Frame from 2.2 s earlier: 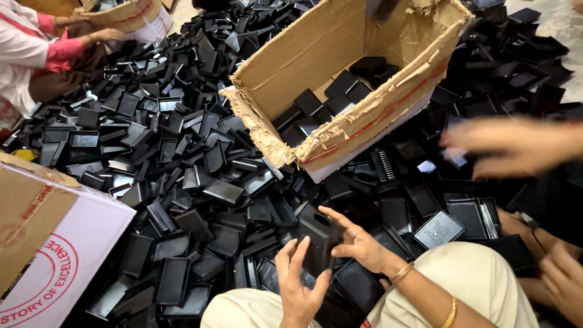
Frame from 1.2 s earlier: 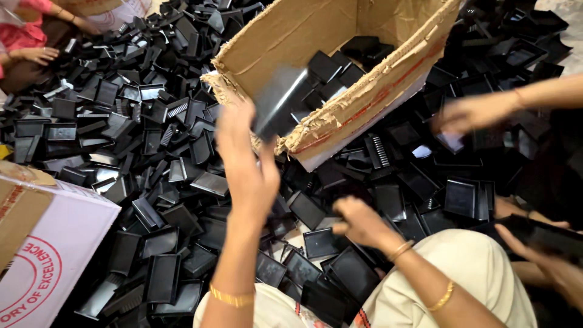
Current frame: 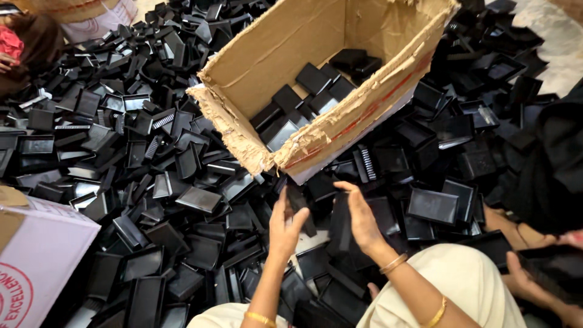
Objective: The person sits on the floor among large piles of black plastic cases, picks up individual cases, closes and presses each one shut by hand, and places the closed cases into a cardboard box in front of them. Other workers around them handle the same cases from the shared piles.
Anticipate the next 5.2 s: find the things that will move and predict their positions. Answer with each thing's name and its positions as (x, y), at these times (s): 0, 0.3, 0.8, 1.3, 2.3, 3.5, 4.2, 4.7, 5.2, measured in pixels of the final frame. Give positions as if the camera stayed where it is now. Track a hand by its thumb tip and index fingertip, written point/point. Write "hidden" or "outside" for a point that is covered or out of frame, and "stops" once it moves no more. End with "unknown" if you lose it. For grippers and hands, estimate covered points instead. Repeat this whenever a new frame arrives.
black plastic case: (340, 223) (329, 221) (342, 230) (352, 223) (272, 104) (272, 104) (272, 104) (272, 104) hidden
black plastic case: hidden hidden hidden hidden (365, 183) (311, 229) (316, 230) (312, 220) (285, 88)
left hand: (311, 214)/(293, 187) (339, 237)/(316, 201) (354, 251)/(334, 214) (343, 244)/(338, 222) (326, 224)/(321, 208) (317, 237)/(306, 213) (322, 249)/(312, 227) (309, 235)/(301, 215) (309, 179)/(308, 176)
right hand: (357, 189)/(337, 184) (346, 220)/(330, 192) (362, 215)/(346, 185) (389, 185)/(366, 207) (372, 179)/(388, 170) (323, 250)/(311, 199) (325, 259)/(313, 202) (328, 222)/(326, 206) (333, 192)/(355, 187)

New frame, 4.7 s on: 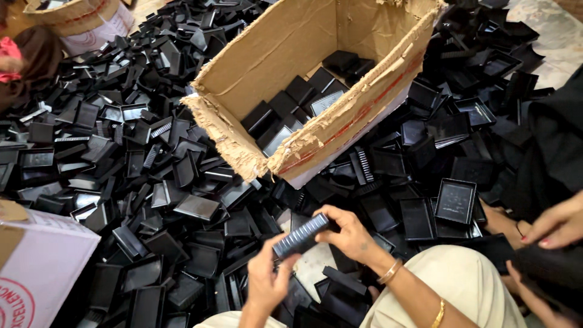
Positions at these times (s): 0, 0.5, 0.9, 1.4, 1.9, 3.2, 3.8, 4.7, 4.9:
black plastic case: (301, 236) (268, 104) hidden hidden hidden hidden hidden hidden hidden
black plastic case: hidden hidden (340, 179) (301, 243) (313, 249) (291, 75) hidden hidden hidden
black plastic case: hidden hidden hidden hidden hidden hidden hidden (270, 232) (278, 243)
left hand: (296, 253)/(288, 232) (296, 195)/(295, 191) (319, 239)/(298, 220) (298, 272)/(285, 241) (307, 282)/(298, 247) (260, 175)/(253, 162) (309, 272)/(300, 255) (278, 248)/(252, 222) (262, 249)/(260, 232)
right hand: (317, 237)/(315, 221) (323, 204)/(346, 198) (326, 196)/(339, 189) (321, 254)/(312, 197) (323, 254)/(318, 187) (338, 303)/(334, 274) (335, 294)/(326, 278) (318, 268)/(301, 220) (319, 266)/(304, 217)

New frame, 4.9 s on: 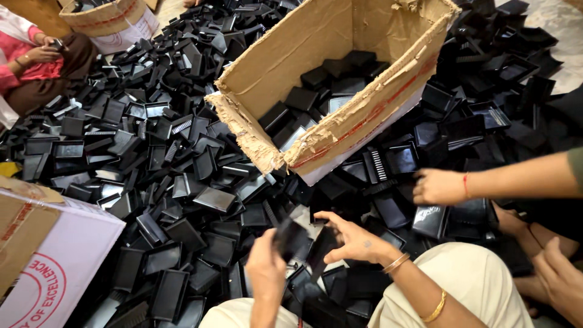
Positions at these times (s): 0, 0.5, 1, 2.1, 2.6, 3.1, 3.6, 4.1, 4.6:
black plastic case: (290, 239) (315, 221) (289, 213) (324, 238) (336, 232) (347, 227) (279, 111) stops
black plastic case: hidden hidden hidden hidden hidden hidden hidden (299, 240) (262, 233)
left hand: (275, 244)/(273, 228) (312, 248)/(309, 229) (288, 227)/(284, 216) (336, 247)/(314, 221) (353, 255)/(325, 221) (340, 256)/(333, 230) (289, 180)/(294, 162) (308, 251)/(306, 220) (255, 244)/(253, 247)
right hand: (328, 262)/(315, 215) (337, 204)/(352, 180) (348, 192)/(340, 181) (336, 216)/(319, 197) (352, 197)/(326, 199) (375, 185)/(361, 210) (334, 212)/(342, 186) (335, 209)/(342, 192) (354, 241)/(323, 218)

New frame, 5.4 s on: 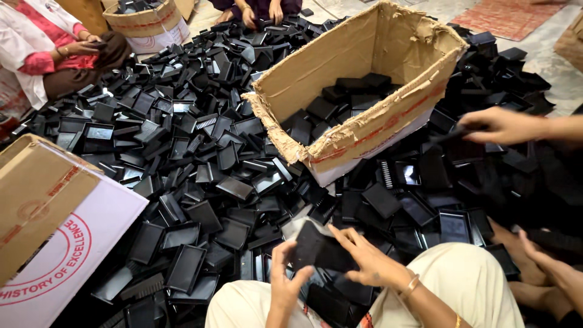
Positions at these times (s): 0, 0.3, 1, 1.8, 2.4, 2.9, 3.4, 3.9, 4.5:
black plastic case: (321, 248) (328, 257) (335, 259) (287, 95) (330, 110) hidden hidden hidden hidden
black plastic case: hidden hidden hidden hidden (336, 220) (309, 233) (315, 236) (318, 230) (298, 74)
left hand: (310, 269)/(294, 243) (327, 284)/(317, 250) (346, 291)/(330, 245) (289, 141)/(274, 112) (304, 281)/(318, 255) (299, 234)/(290, 231) (320, 256)/(307, 231) (315, 246)/(305, 224) (296, 131)/(277, 99)
right hand: (348, 278)/(332, 225) (350, 270)/(346, 219) (348, 241)/(352, 213) (320, 262)/(325, 240) (338, 231)/(343, 210) (325, 230)/(332, 204) (330, 234)/(327, 197) (334, 224)/(328, 206) (344, 265)/(344, 245)

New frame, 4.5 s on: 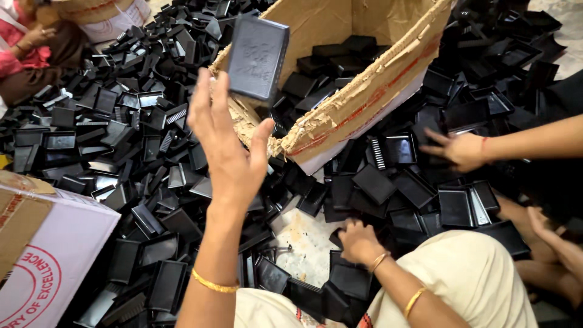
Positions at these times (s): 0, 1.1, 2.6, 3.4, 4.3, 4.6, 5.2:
black plastic case: (257, 59) (289, 107) stops
black plastic case: hidden (358, 164) (368, 179) (358, 184) (310, 241) (311, 240) (304, 216)
left hand: (261, 132)/(227, 99) (347, 251)/(354, 235) (346, 240)/(340, 212) (313, 220)/(308, 211) (318, 267)/(301, 231) (316, 268)/(304, 236) (292, 222)/(285, 203)
right hand: (343, 255)/(341, 234) (347, 185)/(363, 168) (361, 185)/(391, 159) (353, 190)/(385, 159) (322, 259)/(310, 207) (322, 259)/(310, 206) (321, 225)/(321, 201)

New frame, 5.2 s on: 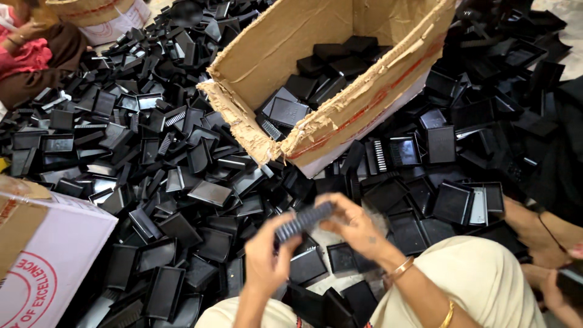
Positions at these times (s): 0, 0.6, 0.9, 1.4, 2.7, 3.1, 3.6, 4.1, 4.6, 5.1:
black plastic case: (303, 221) (298, 108) (298, 108) (298, 108) (298, 108) (298, 108) (298, 108) hidden hidden hidden
black plastic case: (332, 187) (332, 187) (332, 187) (345, 184) (308, 232) (306, 229) (262, 82) (291, 82) stops
black plastic case half: hidden hidden hidden hidden hidden hidden (331, 209) (329, 215) (324, 223) (324, 215)
left hand: (291, 230)/(284, 210) (280, 210)/(279, 205) (288, 201)/(288, 198) (332, 223)/(331, 221) (311, 259)/(302, 229) (299, 248)/(290, 226) (250, 123)/(227, 95) (278, 235)/(264, 214) (272, 239)/(260, 220) (289, 219)/(264, 199)
right hand: (321, 232)/(321, 206) (342, 264)/(335, 235) (337, 260)/(331, 226) (340, 199)/(370, 170) (323, 252)/(306, 205) (322, 229)/(313, 198) (326, 253)/(316, 214) (332, 252)/(332, 218) (322, 233)/(323, 205) (325, 228)/(326, 194)

